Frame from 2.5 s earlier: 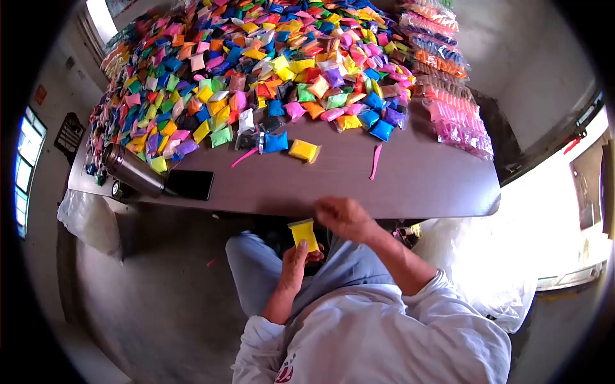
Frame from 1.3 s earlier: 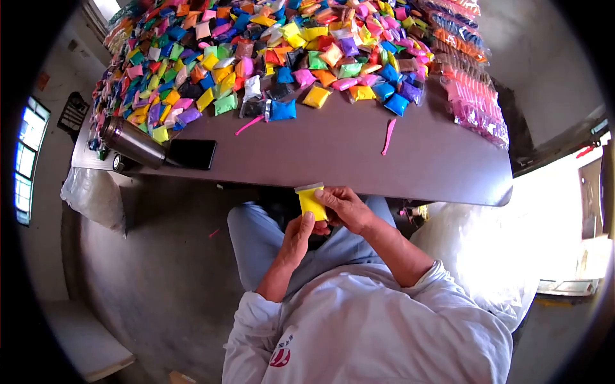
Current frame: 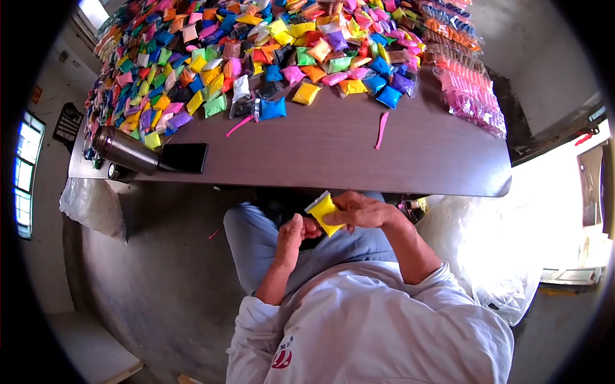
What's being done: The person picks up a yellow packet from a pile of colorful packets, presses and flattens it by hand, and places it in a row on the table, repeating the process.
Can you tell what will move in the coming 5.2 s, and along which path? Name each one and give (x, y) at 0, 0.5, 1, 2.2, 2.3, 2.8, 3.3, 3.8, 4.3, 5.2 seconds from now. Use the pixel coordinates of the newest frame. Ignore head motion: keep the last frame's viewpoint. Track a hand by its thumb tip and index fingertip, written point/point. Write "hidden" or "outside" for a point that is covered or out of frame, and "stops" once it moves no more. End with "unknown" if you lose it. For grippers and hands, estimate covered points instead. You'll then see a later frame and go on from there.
yellow packet: (326, 214) (318, 210) (325, 208) (339, 210) (338, 208) (330, 207) (337, 215) (334, 214) (335, 212) (341, 209)
left hand: (297, 217)/(313, 225) (302, 216)/(318, 222) (313, 218)/(328, 225) (338, 221)/(345, 222) (339, 219)/(346, 221) (333, 221)/(337, 221) (342, 230)/(337, 223) (330, 228)/(336, 224) (331, 225)/(338, 226) (336, 223)/(346, 231)
right hand: (326, 218)/(328, 217) (322, 213)/(321, 211) (327, 211)/(325, 215) (345, 204)/(337, 213) (343, 202)/(337, 209) (339, 202)/(340, 190) (334, 212)/(335, 203) (338, 217)/(332, 204) (337, 210)/(331, 213) (340, 202)/(336, 209)

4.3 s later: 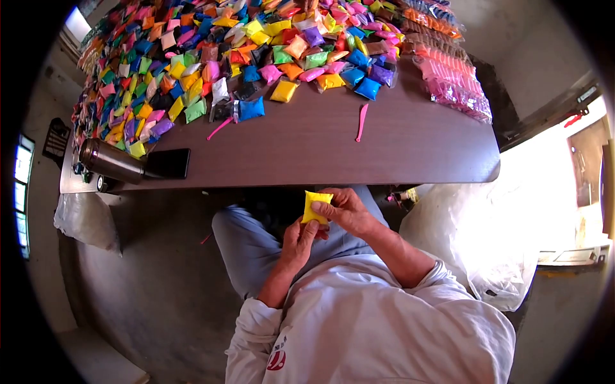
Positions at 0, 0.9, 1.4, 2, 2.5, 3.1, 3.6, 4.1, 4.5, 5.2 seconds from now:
yellow packet: (316, 207) (322, 205) (319, 207) (319, 207) (315, 166) (256, 141) stops
yellow packet: (176, 108) (176, 108) (176, 108) (176, 108) (176, 108) (176, 108) (176, 108) (172, 110) (182, 119) (295, 202)
left hand: (314, 221)/(322, 222) (319, 218)/(331, 227) (318, 221)/(329, 229) (317, 224)/(327, 236) (298, 218)/(310, 233) (274, 222)/(281, 227) (273, 221)/(280, 227) (271, 221)/(277, 226) (267, 218)/(275, 224) (290, 219)/(304, 221)
right hand: (318, 205)/(314, 209) (321, 197)/(318, 205) (319, 208)/(317, 213) (329, 206)/(311, 206) (313, 163)/(312, 160) (253, 132)/(262, 120) (193, 99)/(190, 95) (173, 110)/(171, 108) (184, 117)/(184, 115) (298, 202)/(294, 198)

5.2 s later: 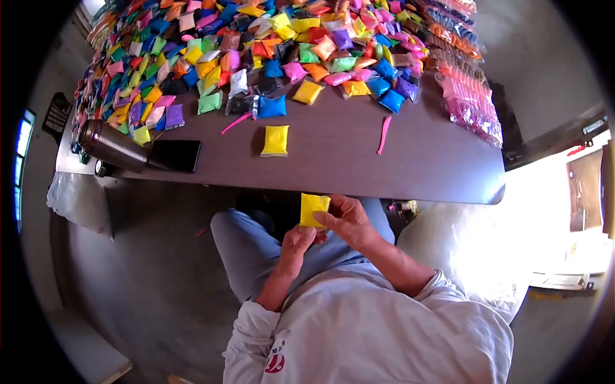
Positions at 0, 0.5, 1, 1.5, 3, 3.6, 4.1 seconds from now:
yellow packet: (313, 210) (332, 217) (332, 219) (328, 214) (336, 206) (302, 139) (302, 140)
left hand: (308, 228)/(320, 230) (329, 230)/(337, 233) (327, 234)/(335, 237) (321, 229)/(333, 238) (324, 232)/(333, 243) (286, 228)/(293, 237) (289, 228)/(296, 235)
right hand: (320, 212)/(315, 207) (342, 214)/(334, 215) (335, 219)/(328, 220) (339, 214)/(333, 226) (339, 204)/(336, 196) (305, 136)/(312, 120) (311, 141)/(313, 129)

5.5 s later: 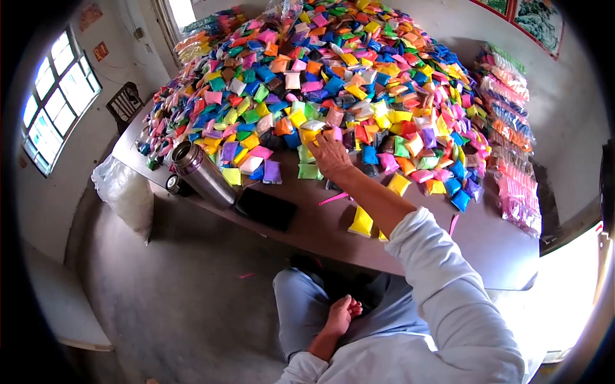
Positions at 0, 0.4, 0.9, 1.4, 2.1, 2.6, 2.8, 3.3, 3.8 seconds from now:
yellow packet: (309, 138) (326, 161) (383, 294) (376, 306) (382, 315) (397, 303) (399, 302) (411, 294) (417, 266)
left hand: (348, 296)/(352, 303) (349, 295)/(353, 302) (357, 293)/(367, 302) (371, 307)/(376, 310) (379, 315)/(378, 317) (396, 312)/(395, 310) (394, 305)/(395, 305) (407, 300)/(403, 298) (410, 271)/(411, 278)
right hand: (318, 153)/(312, 145) (335, 156)/(331, 160) (391, 296)/(386, 289) (381, 302)/(377, 299) (388, 313)/(385, 309) (409, 303)/(403, 300) (413, 301)/(409, 297) (423, 296)/(413, 292) (431, 257)/(427, 255)

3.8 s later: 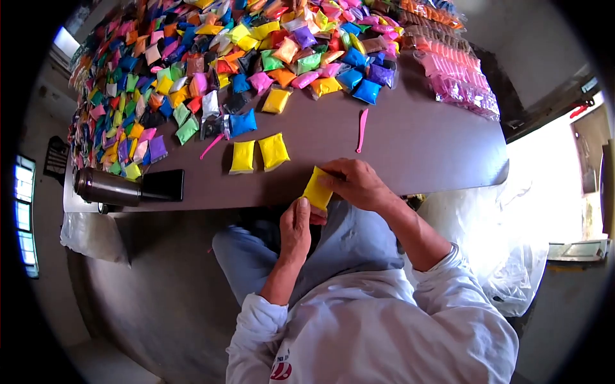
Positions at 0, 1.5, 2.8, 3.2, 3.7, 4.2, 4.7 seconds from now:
pink plastic sculpting tool: (361, 131) (370, 158) (322, 175) (330, 161) (338, 154) (339, 175) (336, 185)
left hand: (303, 200)/(316, 205) (316, 195)/(319, 197) (313, 198)/(321, 200) (314, 199)/(322, 200) (313, 198)/(318, 203) (314, 200)/(324, 208) (310, 200)/(331, 211)
right hand: (324, 175)/(324, 172) (386, 161)/(387, 156) (330, 176)/(332, 174) (339, 164)/(342, 158) (344, 155)/(346, 153) (348, 171)/(350, 171) (345, 184)/(347, 182)

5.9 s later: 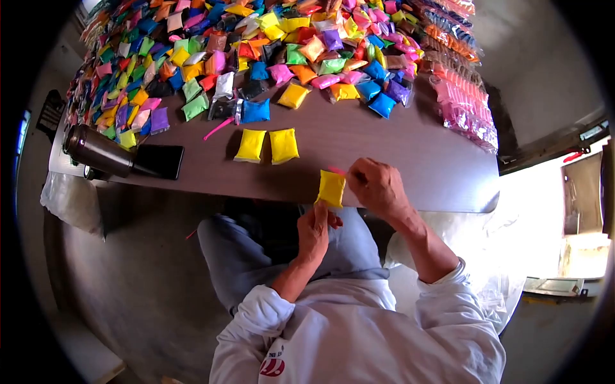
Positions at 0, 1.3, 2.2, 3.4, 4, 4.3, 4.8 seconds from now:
yellow packet: (331, 188) (329, 185) (323, 172) (313, 230) (320, 234) stops
pink plastic sculpting tool: (342, 173) (383, 155) (385, 151) (387, 157) stops
left hand: (322, 203)/(334, 216) (322, 210)/(330, 221) (306, 200)/(321, 215) (307, 234)/(315, 230) (321, 240)/(325, 235) stops
right hand: (354, 174)/(359, 176) (319, 182)/(333, 172) (390, 150)/(392, 140) (323, 232)/(316, 228) (323, 231)/(318, 230) (328, 225)/(321, 227) (329, 224)/(323, 227)

